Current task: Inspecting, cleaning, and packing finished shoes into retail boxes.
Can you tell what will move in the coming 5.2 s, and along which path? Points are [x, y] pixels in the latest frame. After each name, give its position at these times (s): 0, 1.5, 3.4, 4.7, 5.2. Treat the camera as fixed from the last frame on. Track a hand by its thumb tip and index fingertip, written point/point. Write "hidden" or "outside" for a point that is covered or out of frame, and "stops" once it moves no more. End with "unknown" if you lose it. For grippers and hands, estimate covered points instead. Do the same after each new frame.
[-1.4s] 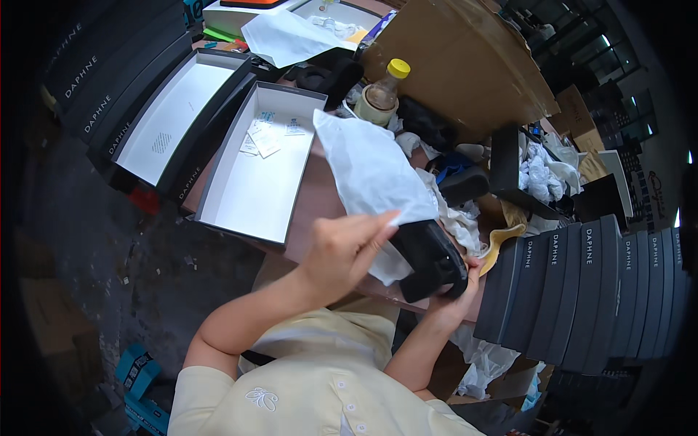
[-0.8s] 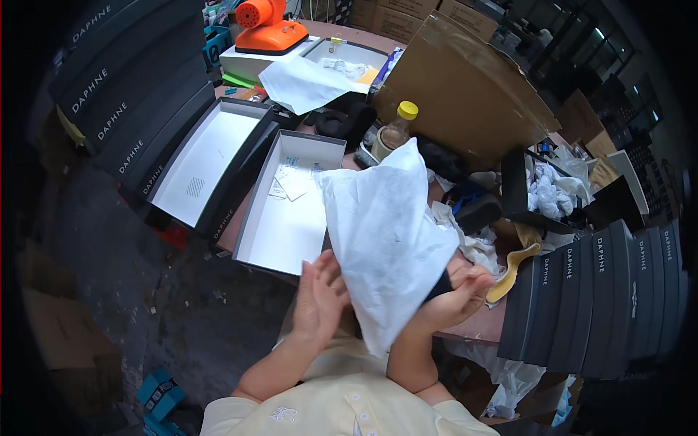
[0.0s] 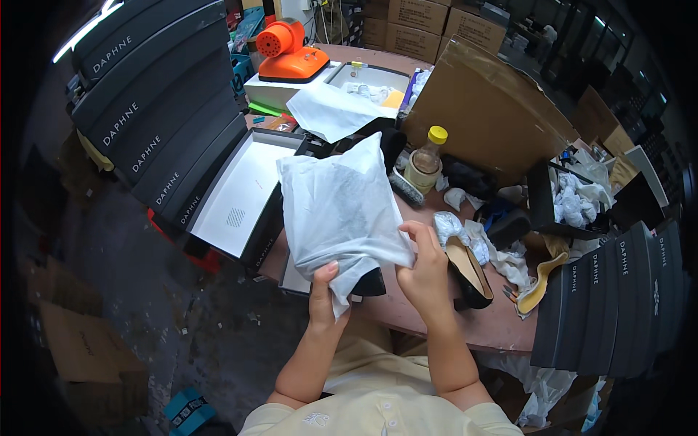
black block-heel shoe: [464, 262] hidden [477, 323] [459, 285] [427, 334]
white shoe dust bag: [340, 216] [317, 245] stops
white shoe dust bag: [336, 111] [322, 90] [390, 176] [456, 289] [402, 359]
left hand: [330, 265]/[338, 250] [306, 270]/[297, 249] [455, 203]/[452, 190] [428, 271]/[442, 235] [465, 319]/[467, 318]
right hand: [405, 264]/[404, 229] [339, 114]/[334, 112] [522, 355]/[493, 341] [466, 332]/[483, 314] [459, 339]/[496, 292]

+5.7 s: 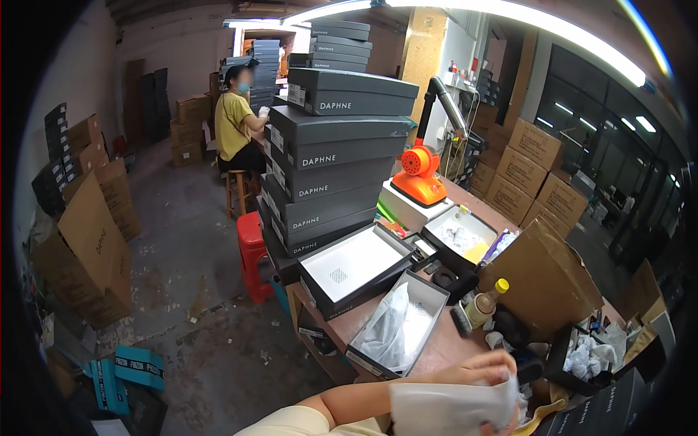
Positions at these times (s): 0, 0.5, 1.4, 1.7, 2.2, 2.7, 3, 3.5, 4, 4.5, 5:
white shoe dust bag: [453, 408] [469, 404] [419, 320] [416, 321] [418, 312] [410, 318] [426, 332] [426, 332] hidden hidden hidden
gray shoebox base with white interior: [397, 326] [397, 326] [397, 326] [397, 326] [397, 326] [397, 326] [397, 326] [397, 326] [383, 315] [404, 334] [411, 349]
gray Daphne shoebox lid: [356, 265] [356, 265] [356, 265] [356, 265] [356, 265] [356, 259] [432, 270] [421, 341] [409, 332] [404, 333] [414, 346]
left hand: [502, 374]/[509, 378] [460, 366]/[485, 381] [400, 323]/[408, 302] [392, 344]/[396, 315] [397, 342]/[407, 329] [348, 294]/[345, 279] [373, 334]/[382, 326] [383, 324]/[385, 302] [371, 309]/[376, 323] [373, 320]/[373, 314] [386, 340]/[398, 326]
right hand: [491, 409]/[508, 397] [495, 412]/[505, 396] [423, 292]/[441, 288] [391, 319]/[403, 302] [395, 336]/[414, 320] [373, 343]/[394, 324] [444, 346]/[449, 326] [443, 357]/[430, 351] [431, 342]/[436, 339] [425, 340]/[435, 337] [436, 354]/[441, 346]

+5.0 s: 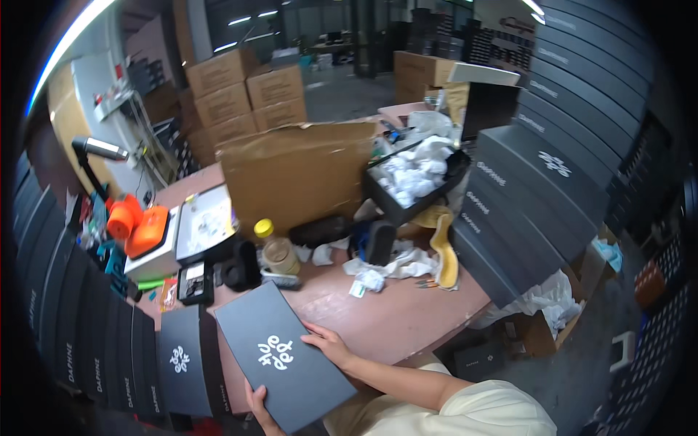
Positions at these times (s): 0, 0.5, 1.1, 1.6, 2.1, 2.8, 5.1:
gray shoebox base with white interior: [284, 360] [578, 199] [586, 194] hidden hidden hidden hidden
gray Daphne shoebox lid: [281, 355] [537, 172] [548, 145] stops
gray shoebox base with white interior: [194, 368] [194, 368] [194, 368] [194, 368] [203, 368] [326, 351] [246, 351]
gray Daphne shoebox lid: [188, 361] [188, 361] [188, 361] [188, 361] [192, 361] [313, 355] [177, 368]
left hand: [261, 386]/[254, 360] [537, 176]/[487, 158] [420, 310]/[418, 277] [192, 414]/[189, 427] [198, 390]/[197, 402] [297, 392]/[311, 393] [233, 381]/[220, 351]
right hand: [301, 336]/[299, 320] [625, 242]/[636, 205] [585, 242]/[624, 219] [506, 281]/[516, 263] [241, 368]/[244, 355] [373, 324]/[359, 338] [403, 292]/[413, 274]

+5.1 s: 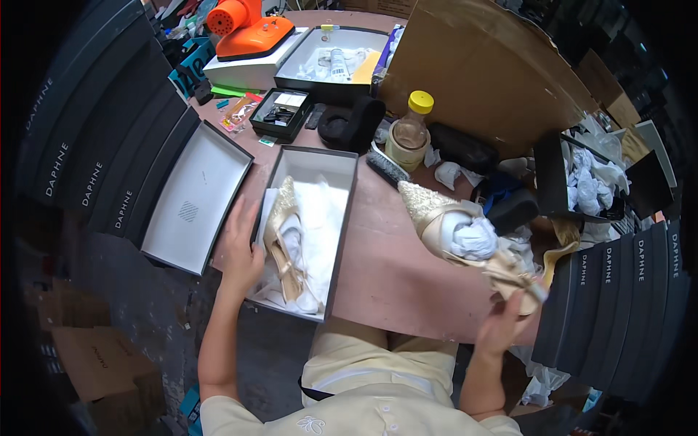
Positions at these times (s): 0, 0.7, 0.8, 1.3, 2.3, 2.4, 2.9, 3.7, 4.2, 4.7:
gold glitter slingback shoe: [464, 240] [417, 255] [416, 255] [419, 255] [441, 310] [443, 335] [414, 379] [388, 389] [395, 388] [407, 381]
gold glitter slingback shoe: [286, 242] [257, 224] [244, 219] [366, 255] stops
crumpled white paper wad: [476, 239] [420, 252] [416, 251] [467, 237] [463, 283] [465, 303] hidden hidden hidden hidden
crumpled white paper wad: [290, 240] [260, 211] [239, 204] [362, 245] stops
white foam toe insert: [290, 223] [264, 195] [242, 184] [361, 231] stops
left hand: [253, 249]/[260, 207] [232, 253]/[244, 235] [231, 264]/[238, 242] [363, 294]/[361, 278] [419, 308]/[428, 294] [419, 335]/[422, 325] [389, 393]/[384, 387] [367, 407]/[360, 403] [371, 404]/[365, 405] [384, 395]/[379, 395]
right hand: [514, 291]/[529, 276] [436, 272]/[434, 251] [424, 268]/[420, 247] [465, 242]/[473, 224] [451, 291]/[447, 288] [454, 314]/[450, 310] [408, 365]/[418, 360] [376, 377]/[393, 373] [387, 373]/[402, 369] [400, 363]/[415, 365]

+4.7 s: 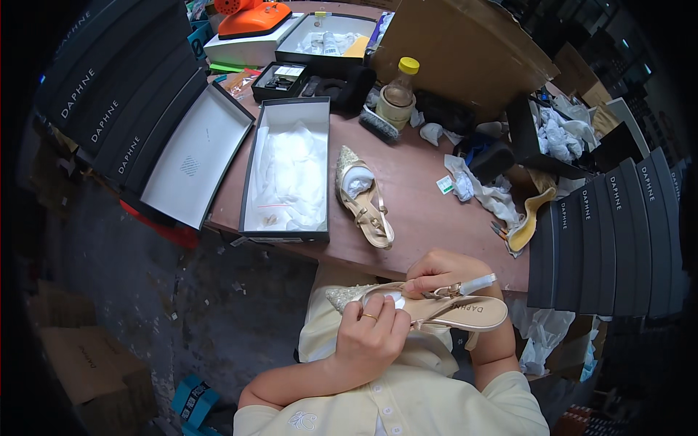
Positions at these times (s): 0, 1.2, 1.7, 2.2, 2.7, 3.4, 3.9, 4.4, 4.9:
gold glitter slingback shoe: [418, 306] [464, 221] [442, 201] [433, 200] [430, 194] [429, 198] [432, 199] [431, 204] [417, 208]
gold glitter slingback shoe: [363, 197] [363, 197] [363, 197] [363, 197] [377, 190] [381, 190] [382, 194] [372, 214] [367, 201]
crumpled white paper wad: hidden [527, 258] [467, 271] [455, 279] [453, 280] [448, 289] [452, 289] [451, 282] [468, 271]
crumpled white paper wad: [359, 186] [359, 186] [359, 186] [364, 190] hidden hidden hidden [359, 217] [370, 196]
white foam toe insert: [357, 175] [357, 175] [357, 175] [360, 174] hidden hidden hidden [351, 203] [369, 185]
left hand: [397, 324]/[392, 322] [454, 227]/[460, 205] [398, 245]/[362, 199] [341, 232]/[357, 222] [375, 241]/[387, 241] [387, 251]/[385, 266] [387, 250]/[390, 266] [369, 254]/[382, 250] [355, 258]/[340, 237]
right hand: [408, 287]/[422, 294] [517, 256]/[500, 233] [460, 262]/[466, 229] [469, 253]/[437, 242] [467, 252]/[430, 248] [465, 265]/[426, 260] [470, 261]/[432, 258] [467, 257]/[439, 250] [431, 276]/[451, 235]

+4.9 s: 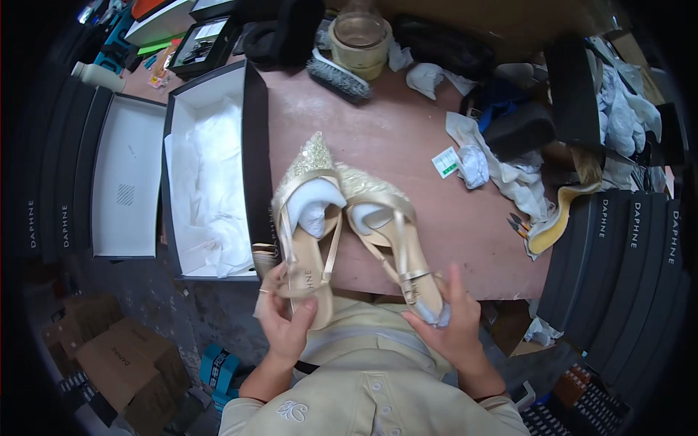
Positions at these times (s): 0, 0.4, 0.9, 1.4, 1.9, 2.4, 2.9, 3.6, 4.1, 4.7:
gold glitter slingback shoe: [389, 234] [389, 233] [414, 206] [420, 215] [420, 213] [411, 216] [381, 220] stops
gold glitter slingback shoe: [309, 229] [297, 223] [322, 193] [322, 193] [322, 193] [317, 183] [331, 201] [310, 211] stops
crumpled white paper wad: [460, 311] [480, 301] [506, 287] [420, 196] [418, 179] [407, 184] [399, 185] [385, 188] stops
crumpled white paper wad: [313, 219] [322, 203] [333, 186] [333, 186] [333, 186] [333, 186] [336, 185] [231, 170] [236, 180] [236, 180]
white foam toe insert: [314, 196] [313, 215] [326, 170] [326, 170] [326, 170] [326, 170] [368, 137] [459, 119] stops
white shoe dust bag: [211, 187] [211, 187] [211, 187] [211, 187] [211, 187] [211, 187] [211, 187] [211, 187] [229, 182] [150, 126]
left hand: [308, 294]/[290, 262] [311, 294]/[283, 260] [341, 317]/[315, 290] [393, 188]/[416, 151] [403, 194]/[411, 154] [382, 233]/[377, 192] [341, 207]/[341, 178] [241, 209]/[226, 162] [214, 193]/[216, 177] [142, 168]/[138, 147]
right hand: [411, 311]/[445, 263] [419, 308]/[437, 268] [507, 274]/[513, 240] [421, 216]/[426, 188] [421, 191]/[420, 163] [402, 187]/[394, 152] [370, 138]/[369, 124] [416, 168]/[420, 126] [273, 201]/[244, 168] [187, 105]/[179, 93]

